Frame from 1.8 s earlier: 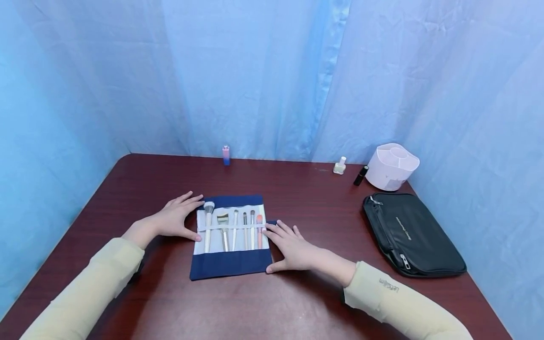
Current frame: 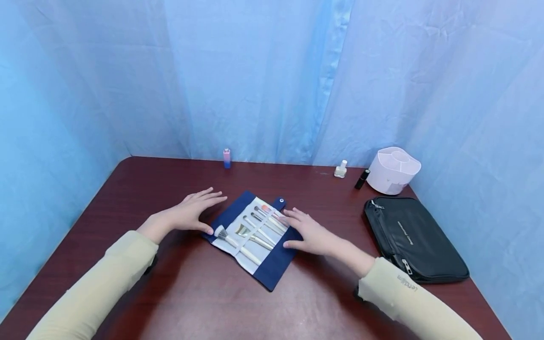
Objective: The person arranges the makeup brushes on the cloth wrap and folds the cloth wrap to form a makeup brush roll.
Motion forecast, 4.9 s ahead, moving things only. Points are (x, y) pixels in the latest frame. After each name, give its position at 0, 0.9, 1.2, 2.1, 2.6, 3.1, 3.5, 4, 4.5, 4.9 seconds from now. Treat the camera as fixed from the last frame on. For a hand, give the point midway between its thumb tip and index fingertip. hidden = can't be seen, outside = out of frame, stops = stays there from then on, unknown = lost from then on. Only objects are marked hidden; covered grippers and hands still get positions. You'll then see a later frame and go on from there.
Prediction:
navy cloth brush wrap: (253, 235) (257, 237) (259, 237) (263, 237) (263, 233) (264, 228) (264, 228) (264, 228) (264, 222) (264, 217)
left hand: (225, 215) (230, 229) (232, 235) (240, 261) (234, 253) (233, 234) (235, 236) (237, 242) (238, 231) (239, 208)
right hand: (286, 230) (289, 239) (292, 236) (296, 256) (303, 251) (298, 232) (296, 233) (301, 241) (300, 231) (298, 211)

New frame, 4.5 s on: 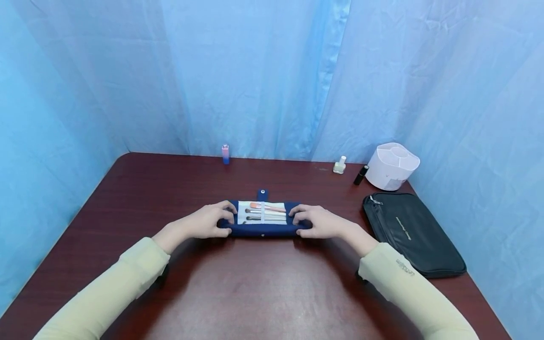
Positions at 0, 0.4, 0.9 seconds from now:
left hand: (237, 228) (238, 205) (241, 202)
right hand: (299, 228) (297, 208) (294, 201)

